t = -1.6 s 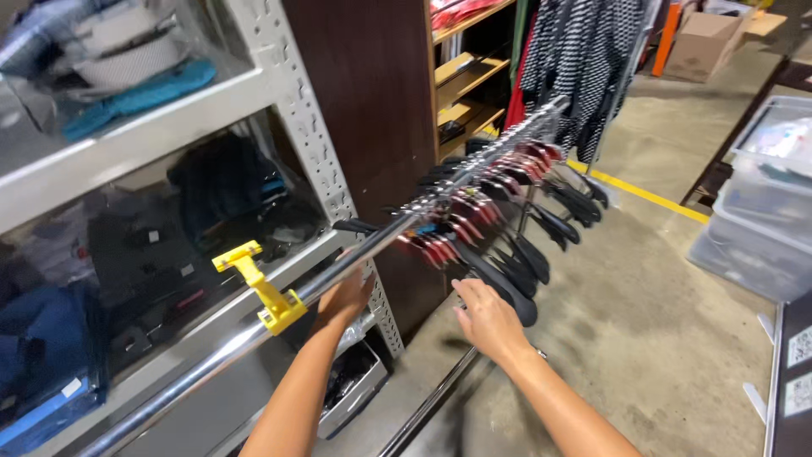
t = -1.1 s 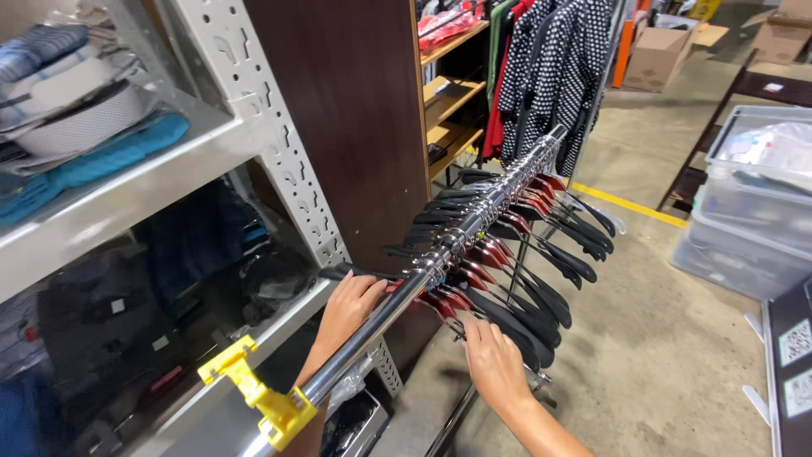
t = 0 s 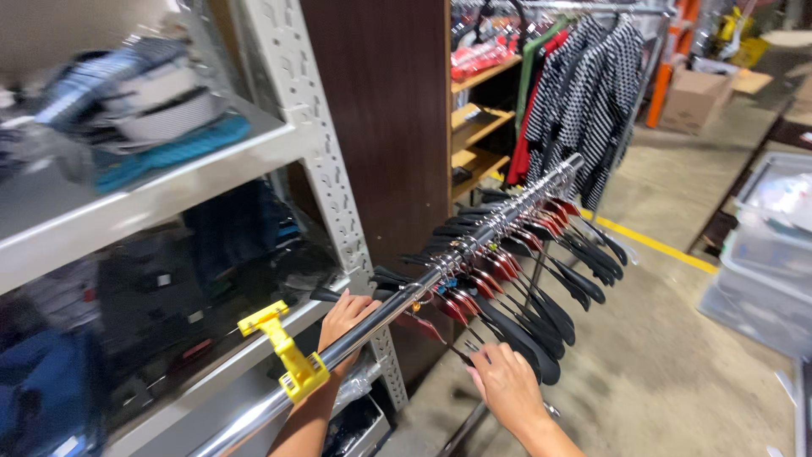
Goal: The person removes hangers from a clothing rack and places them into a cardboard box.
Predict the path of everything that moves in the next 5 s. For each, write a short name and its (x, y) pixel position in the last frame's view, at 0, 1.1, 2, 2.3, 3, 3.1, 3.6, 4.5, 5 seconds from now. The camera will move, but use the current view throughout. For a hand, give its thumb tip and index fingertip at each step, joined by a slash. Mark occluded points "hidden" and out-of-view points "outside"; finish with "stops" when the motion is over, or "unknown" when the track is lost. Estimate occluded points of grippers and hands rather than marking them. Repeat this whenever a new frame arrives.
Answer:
red and black hanger with orange size tag: (419, 324) outside hidden hidden hidden hidden hidden hidden hidden
left hand: (375, 314)/(380, 309) outside unknown
right hand: (472, 370)/(476, 362) outside unknown

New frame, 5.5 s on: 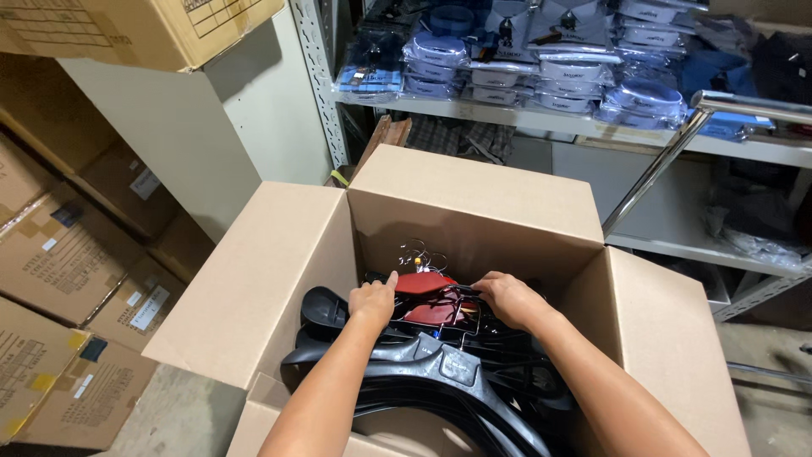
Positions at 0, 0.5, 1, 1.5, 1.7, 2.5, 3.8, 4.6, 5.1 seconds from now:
left hand: (386, 298)/(392, 274) (376, 286)/(392, 263) (558, 310)/(570, 272) outside outside outside outside outside outside
right hand: (478, 295)/(473, 290) (538, 321)/(533, 294) outside unknown

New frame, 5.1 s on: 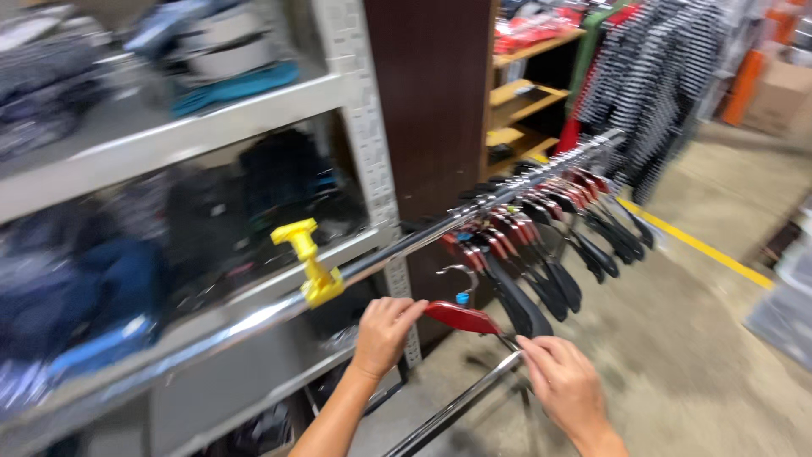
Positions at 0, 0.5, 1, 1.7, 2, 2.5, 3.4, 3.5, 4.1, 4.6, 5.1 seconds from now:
red and black hanger with blue size tag: (462, 317) (413, 439) outside hidden hidden hidden outside outside outside hidden hidden
left hand: (408, 311)/(424, 302) outside/(343, 434) unknown
right hand: (528, 354)/(520, 340) (507, 415)/(491, 400) outside unknown

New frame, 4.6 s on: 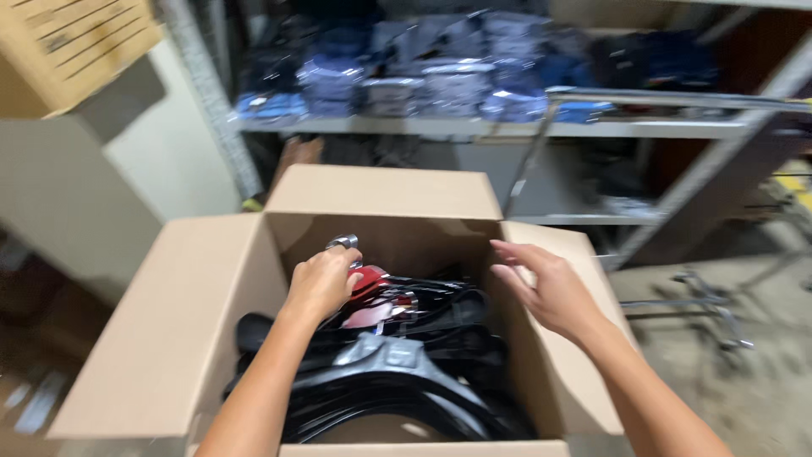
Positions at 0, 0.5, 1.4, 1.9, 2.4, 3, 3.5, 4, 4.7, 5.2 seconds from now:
left hand: (357, 275)/(357, 261) (610, 284)/(620, 253) outside outside outside outside outside outside/(810, 147) outside outside
right hand: (502, 269)/(496, 244) outside outside outside outside outside outside outside outside outside

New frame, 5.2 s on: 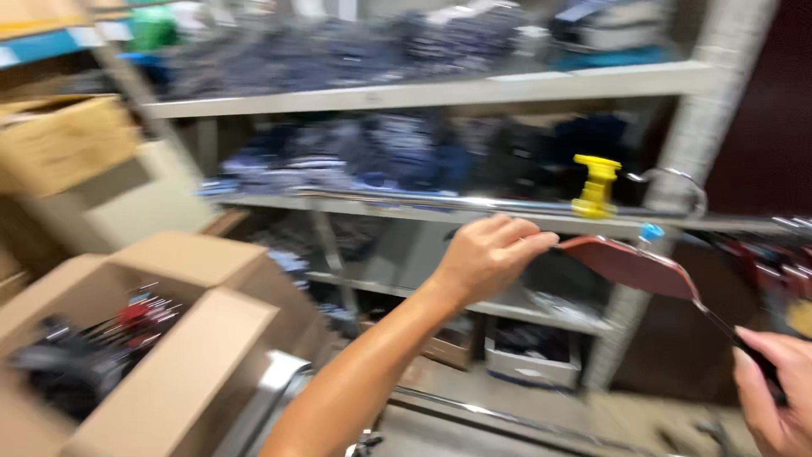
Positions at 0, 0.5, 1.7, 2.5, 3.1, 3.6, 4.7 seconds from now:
red and black hanger with blue size tag: (631, 267) (253, 308) (120, 288) (146, 292) (159, 309) (153, 310) (146, 311)
left hand: (536, 242)/(553, 240) (187, 313)/(204, 298) (104, 307)/(121, 292) (141, 307)/(148, 303) (151, 329)/(163, 319) (146, 328)/(159, 321) (142, 323)/(155, 324)
right hand: (734, 357)/(737, 329) (368, 341)/(363, 323) (172, 317)/(175, 308) (196, 307)/(198, 299) (202, 324)/(206, 319) (198, 324)/(206, 321) (195, 324)/(200, 316)

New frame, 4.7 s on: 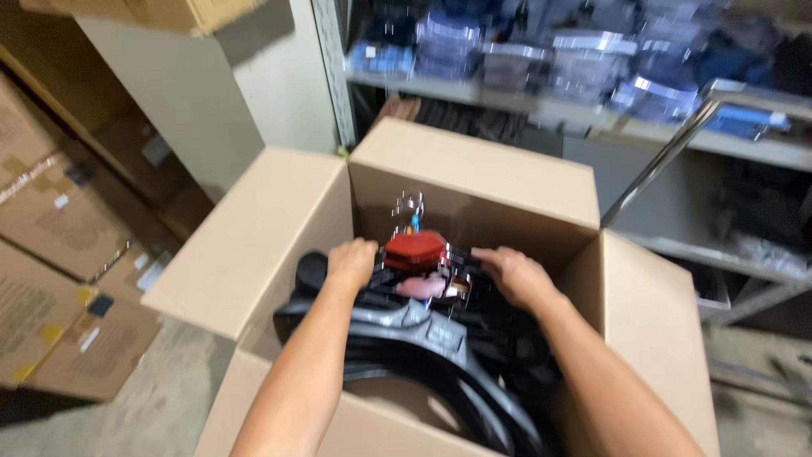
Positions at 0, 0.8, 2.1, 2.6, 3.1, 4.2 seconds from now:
left hand: (365, 254)/(374, 254) (363, 264)/(368, 259) outside outside outside outside

